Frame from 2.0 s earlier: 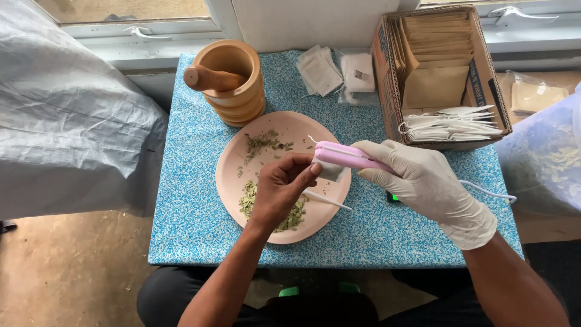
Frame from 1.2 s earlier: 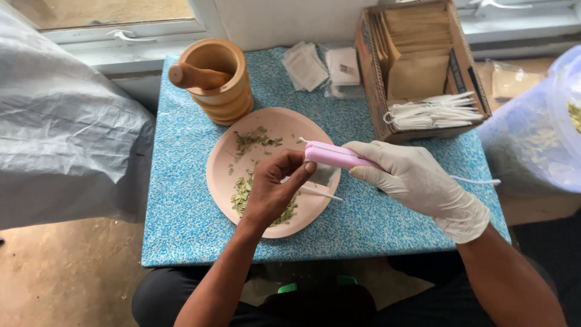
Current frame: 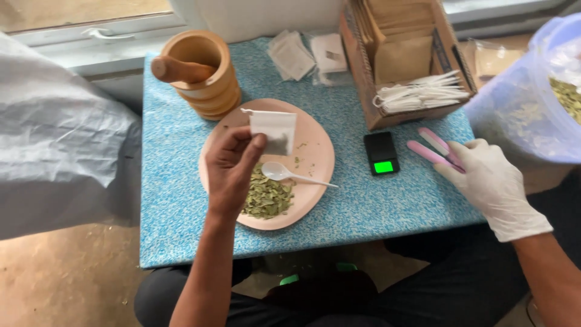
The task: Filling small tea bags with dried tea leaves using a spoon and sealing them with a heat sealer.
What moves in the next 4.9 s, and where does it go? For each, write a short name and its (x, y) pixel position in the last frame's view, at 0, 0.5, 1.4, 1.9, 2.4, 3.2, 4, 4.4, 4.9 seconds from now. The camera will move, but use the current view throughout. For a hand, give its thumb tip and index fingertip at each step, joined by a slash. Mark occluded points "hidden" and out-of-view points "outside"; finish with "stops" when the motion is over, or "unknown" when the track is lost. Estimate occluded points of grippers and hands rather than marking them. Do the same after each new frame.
white tea bag: (272, 133) (311, 164) (308, 159) (399, 52) (395, 78) hidden hidden hidden hidden
left hand: (263, 142)/(265, 132) (296, 169)/(297, 165) (299, 165)/(298, 156) (258, 146)/(263, 132) (244, 143)/(250, 130) (228, 141)/(232, 131) (217, 159)/(218, 154) (219, 162)/(220, 151) (224, 166)/(226, 153)
right hand: (436, 166)/(450, 161) (399, 169)/(391, 112) (317, 153)/(298, 136) (414, 40)/(415, 36) (393, 72)/(403, 69) (386, 87)/(394, 95) (335, 116)/(328, 110) (310, 71)/(300, 60) (307, 73)/(304, 74)

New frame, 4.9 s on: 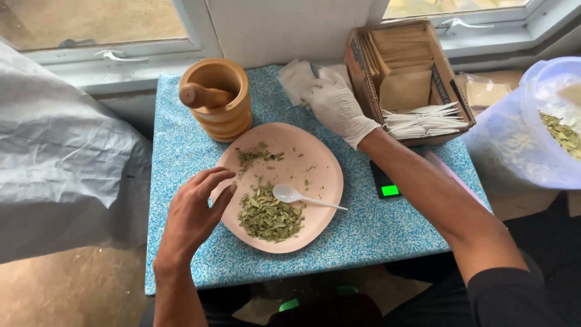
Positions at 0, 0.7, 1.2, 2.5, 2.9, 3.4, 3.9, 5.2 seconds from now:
white tea bag: (300, 91) (297, 107) (322, 213) (305, 203) (308, 205) (315, 211) (311, 208) (305, 213)
left hand: (234, 187)/(236, 174) (259, 183)/(250, 159) (318, 210)/(311, 204) (298, 193)/(304, 191) (313, 206)/(303, 186) (315, 213)/(308, 201) (318, 218)/(313, 206) (307, 210)/(303, 193)
right hand: (309, 98)/(307, 99) (302, 106)/(293, 81) (319, 200)/(306, 177) (321, 201)/(313, 207) (321, 204)/(318, 207) (322, 202)/(317, 207) (325, 209)/(321, 212) (324, 213)/(315, 206)

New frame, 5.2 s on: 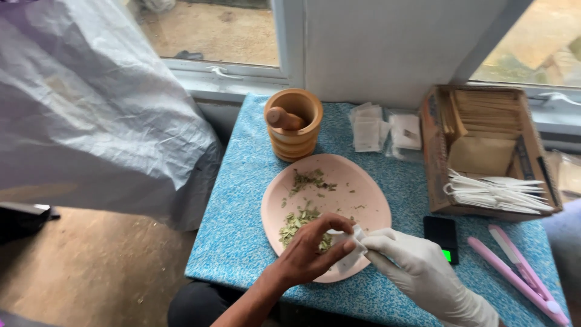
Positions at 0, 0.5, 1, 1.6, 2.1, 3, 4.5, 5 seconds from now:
white tea bag: (349, 249) (356, 237) (333, 216) (276, 191) (280, 189) (281, 188) (284, 212) (293, 219)
white plastic spoon: hidden hidden (354, 235) (346, 228) (369, 216) (349, 260) (354, 217) (362, 212)
left hand: (352, 247)/(351, 229) (363, 253)/(363, 214) (336, 230)/(335, 196) (284, 201)/(277, 171) (284, 198)/(282, 173) (285, 199)/(282, 172) (295, 222)/(300, 194) (304, 226)/(311, 199)
right hand: (367, 255)/(360, 246) (369, 244)/(363, 237) (382, 236)/(380, 220) (360, 238)/(360, 227) (398, 219)/(380, 206) (392, 267)/(370, 262) (364, 214)/(353, 209) (373, 212)/(360, 208)

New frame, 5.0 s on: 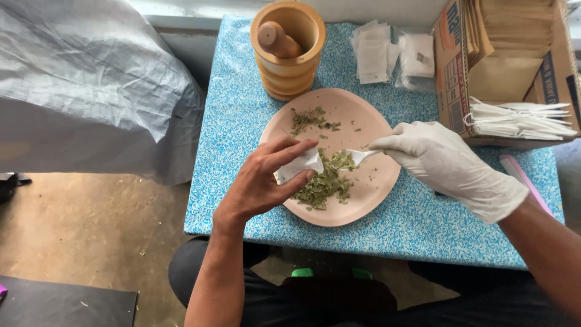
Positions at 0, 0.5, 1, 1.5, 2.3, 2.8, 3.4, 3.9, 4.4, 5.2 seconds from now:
white tea bag: (300, 165) (314, 169) (323, 177) (331, 163) (291, 139) (263, 140) (290, 149) (309, 156) (320, 159) (326, 161)
white plastic spoon: (372, 152) (378, 152) (364, 149) (365, 136) (367, 113) (340, 137) (363, 147) (388, 138) (384, 137) (369, 143)
left hand: (313, 173)/(319, 141) (325, 178)/(333, 141) (318, 165)/(333, 139) (319, 161)/(323, 148) (276, 133)/(280, 124) (246, 123)/(255, 127) (290, 146)/(285, 129) (301, 150)/(307, 143) (313, 155)/(320, 149) (340, 184)/(334, 121)
right hand: (385, 150)/(369, 147) (400, 149)/(375, 146) (398, 134)/(365, 136) (378, 125)/(378, 148) (384, 105)/(384, 102) (354, 133)/(344, 132) (378, 144)/(364, 141) (412, 135)/(395, 129) (412, 133)/(388, 130) (380, 141)/(371, 134)

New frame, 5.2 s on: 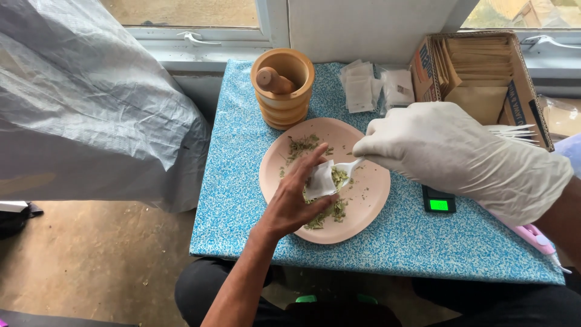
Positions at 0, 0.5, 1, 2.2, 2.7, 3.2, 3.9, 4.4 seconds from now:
white tea bag: (320, 180) (325, 182) (324, 182) (271, 161) (277, 165) (297, 175) (257, 163) (264, 165)
white plastic spoon: (357, 163) (357, 159) (357, 155) (339, 153) (339, 167) (356, 161) (359, 168) (370, 202)
left hand: (334, 201)/(325, 145) (335, 196)/(332, 166) (332, 195)/(328, 167) (285, 167)/(278, 141) (295, 174)/(289, 149) (318, 181)/(307, 165) (282, 161)/(266, 154) (285, 164)/(272, 158)
right hand: (366, 160)/(358, 155) (372, 150)/(356, 161) (388, 136)/(388, 148) (352, 148)/(345, 150) (353, 161)/(342, 159) (379, 156)/(363, 153) (374, 166)/(364, 159) (385, 197)/(375, 191)

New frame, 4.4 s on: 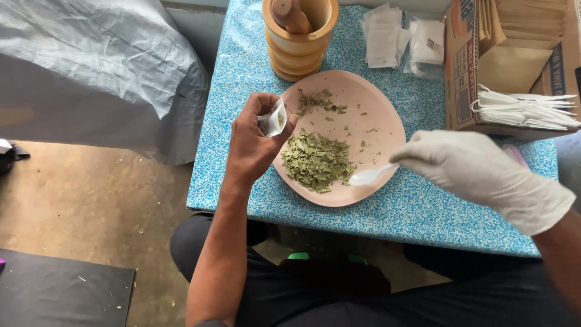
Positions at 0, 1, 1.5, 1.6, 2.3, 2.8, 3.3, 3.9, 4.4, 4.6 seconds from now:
white tea bag: (273, 119) (307, 136) (320, 142) (320, 143) (340, 146) (350, 143) (342, 138) (318, 115) (336, 121) (344, 127)
white plastic spoon: (384, 169) (384, 145) (379, 138) (378, 139) (370, 128) (373, 125) (374, 122) (382, 131) (366, 153) (366, 153)
left hand: (297, 120)/(283, 112) (328, 143)/(318, 127) (332, 155)/(327, 131) (330, 156)/(328, 131) (342, 169)/(348, 122) (332, 147)/(345, 120) (328, 135)/(334, 119) (306, 113)/(306, 99) (316, 115)/(316, 109) (327, 121)/(326, 114)
right hand: (402, 165)/(389, 158) (404, 145)/(391, 139) (405, 138)/(386, 129) (402, 140)/(385, 129) (394, 120)/(381, 116) (405, 113)/(387, 115) (394, 116)/(385, 113) (402, 146)/(397, 131) (379, 146)/(385, 115) (372, 130)/(381, 105)

